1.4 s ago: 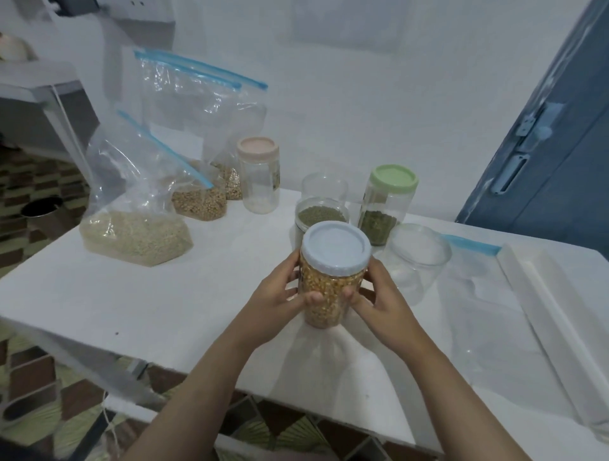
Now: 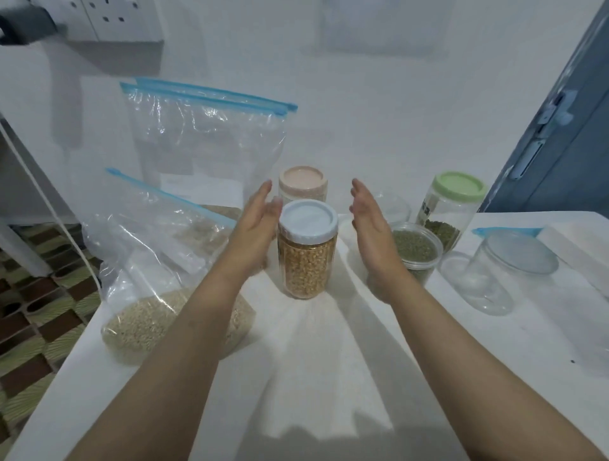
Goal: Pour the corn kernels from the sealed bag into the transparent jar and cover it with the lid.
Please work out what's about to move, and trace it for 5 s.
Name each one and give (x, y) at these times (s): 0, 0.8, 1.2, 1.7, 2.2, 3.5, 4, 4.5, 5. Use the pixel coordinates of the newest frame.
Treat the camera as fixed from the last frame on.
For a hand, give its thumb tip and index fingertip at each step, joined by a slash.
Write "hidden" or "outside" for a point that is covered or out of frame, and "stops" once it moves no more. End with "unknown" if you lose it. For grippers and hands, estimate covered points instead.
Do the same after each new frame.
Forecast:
empty transparent screw-top jar: (303, 194) (312, 189) (356, 154) (490, 273) (516, 337) (513, 337) (502, 335) (502, 323) (508, 322)
pink lid: (304, 179) (312, 161) (362, 118) (502, 209) (514, 287) (501, 287) (495, 286) (541, 249) (524, 324)
left hand: (281, 196)/(271, 178) (298, 172)/(293, 151) (333, 154)/(311, 95) (521, 259)/(450, 191) (536, 338)/(486, 275) (534, 345)/(470, 273) (537, 346)/(468, 272) (536, 349)/(464, 271) (553, 354)/(468, 296)
right hand: (357, 194)/(355, 178) (321, 163)/(320, 159) (384, 132)/(405, 93) (590, 209)/(544, 178) (590, 300)/(545, 273) outside/(525, 246) (557, 321)/(536, 269) outside/(572, 251) (564, 302)/(557, 322)

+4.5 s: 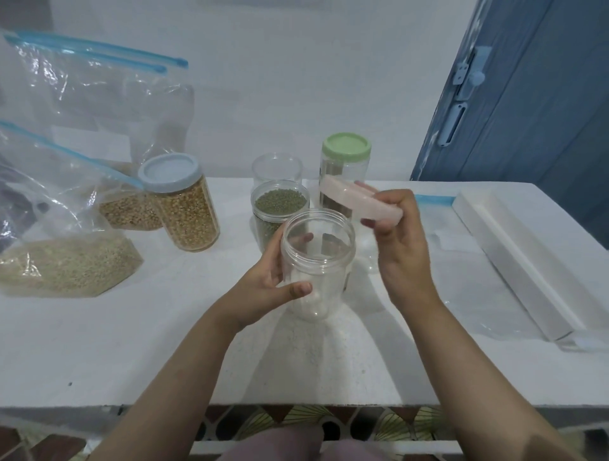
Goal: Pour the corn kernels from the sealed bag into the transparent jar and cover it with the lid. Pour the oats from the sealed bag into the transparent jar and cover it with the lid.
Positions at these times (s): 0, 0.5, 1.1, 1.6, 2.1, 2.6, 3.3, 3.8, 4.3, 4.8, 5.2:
pink lid: (360, 200) (387, 281) (383, 313) (413, 316) stops
zip bag of oats: (63, 221) (63, 221) (63, 221) (63, 221) (63, 221) (72, 223) (63, 235) (141, 264) (125, 242) (101, 251) (90, 262)
left hand: (321, 287)/(302, 222) (335, 292)/(308, 246) (329, 305)/(297, 253) (203, 266)/(205, 233) outside outside outside (43, 208)/(34, 217) (6, 146)/(1, 142) (52, 184)/outside outside/(30, 131)
right hand: (378, 210)/(365, 198) (401, 255)/(392, 274) (393, 309)/(380, 285) (317, 278)/(294, 281) (98, 198)/(65, 195) (81, 197)/(103, 211) (77, 197)/(62, 212) (194, 213)/(183, 213) (164, 159)/(146, 155) (79, 143)/(69, 145) (38, 161)/(21, 169)

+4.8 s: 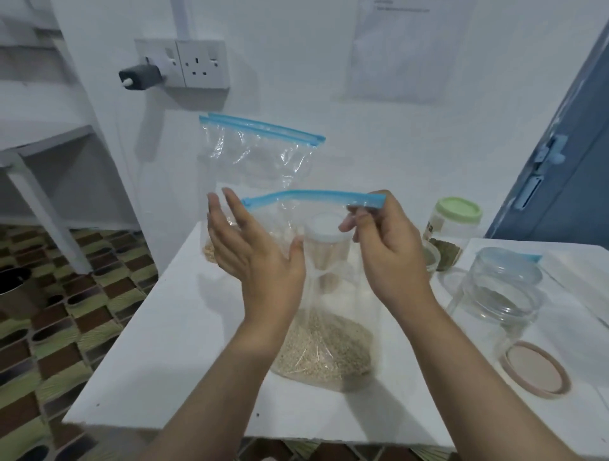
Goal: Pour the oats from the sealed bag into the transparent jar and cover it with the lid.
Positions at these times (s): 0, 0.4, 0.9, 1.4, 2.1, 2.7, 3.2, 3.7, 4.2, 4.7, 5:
zip bag of oats: (325, 290) (339, 298) (328, 286) (334, 285) (343, 288) (333, 266) (324, 261) stops
left hand: (298, 235)/(227, 190) (335, 210)/(346, 201) (291, 196)/(281, 191) (285, 187)/(303, 199) (321, 180)/(324, 188) (230, 151)/(245, 160) (233, 175)/(239, 181) (263, 176)/(244, 171) (259, 190)/(287, 171) (269, 198)/(263, 212) (257, 209)/(273, 180)
right hand: (361, 209)/(352, 209) (359, 223)/(343, 227) (425, 204)/(401, 214) (410, 232)/(394, 230) (343, 181)/(343, 192) (449, 164)/(441, 174) (414, 191)/(413, 188) (398, 189)/(421, 179) (404, 197)/(414, 191) (406, 187)/(427, 183) (403, 176)/(422, 172)

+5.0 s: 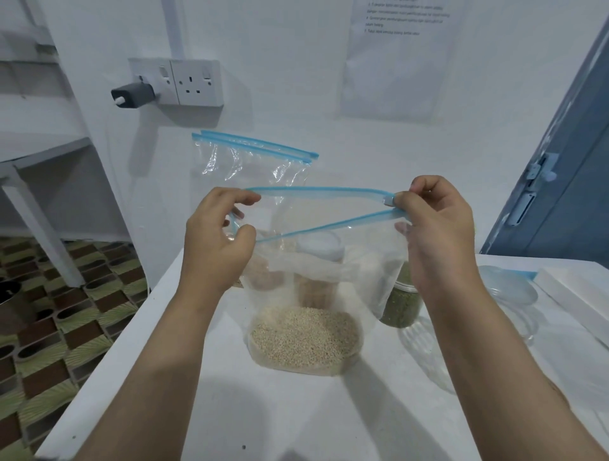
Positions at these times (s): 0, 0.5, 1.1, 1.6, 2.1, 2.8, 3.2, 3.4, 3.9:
zip bag of oats: (311, 285) (311, 285) (315, 282) (323, 279) (330, 291) (306, 286) (302, 280) (300, 263) (300, 264)
left hand: (244, 231)/(261, 202) (237, 217)/(253, 191) (246, 205)/(254, 188) (248, 194)/(245, 194) (352, 183)/(346, 165) (297, 167)/(295, 182) (291, 158)/(293, 172) (269, 131)/(270, 145) (252, 138)/(256, 150)
right hand: (393, 199)/(411, 195) (411, 203)/(408, 203) (411, 216)/(405, 226) (389, 172)/(391, 182) (361, 187)/(363, 198) (366, 296)/(362, 301) (379, 308)/(384, 315) (385, 280)/(390, 286) (391, 266)/(392, 273)

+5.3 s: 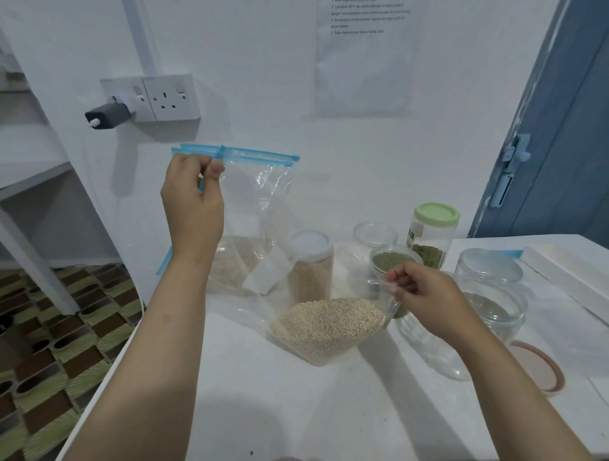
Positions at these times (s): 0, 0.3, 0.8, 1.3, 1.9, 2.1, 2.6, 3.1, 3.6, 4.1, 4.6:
zip bag of oats: (284, 271) (284, 271) (283, 270) (295, 196) (396, 124) (443, 115) (587, 155) outside outside outside outside
left hand: (213, 163)/(219, 174) (213, 163)/(220, 174) (223, 157)/(228, 169) (218, 22)/(229, 39) outside outside outside outside outside outside (606, 74)/outside
right hand: (391, 288)/(385, 281) (395, 285)/(384, 277) (394, 278)/(383, 280) (425, 205)/(413, 204) (531, 115)/(510, 115) (567, 115)/(548, 114) outside outside outside outside outside

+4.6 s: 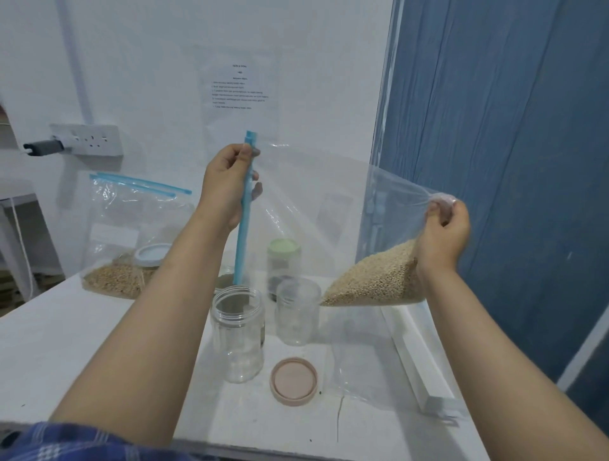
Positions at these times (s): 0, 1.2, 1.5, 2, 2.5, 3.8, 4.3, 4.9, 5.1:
zip bag of oats: (331, 233) (320, 229) (316, 230) (317, 227) (312, 224) (314, 219) (312, 216) stops
left hand: (249, 147)/(259, 155) (225, 162)/(237, 167) (218, 167)/(229, 172) (215, 167)/(228, 172) (207, 168)/(219, 172) (207, 168)/(219, 172) (204, 171)/(216, 173) stops
right hand: (435, 203)/(432, 199) (422, 183)/(410, 173) (414, 182)/(401, 171) (412, 178)/(399, 166) (407, 161)/(393, 151) (407, 146)/(393, 139) (403, 139)/(389, 130) (400, 134)/(386, 122) (399, 135)/(385, 122)

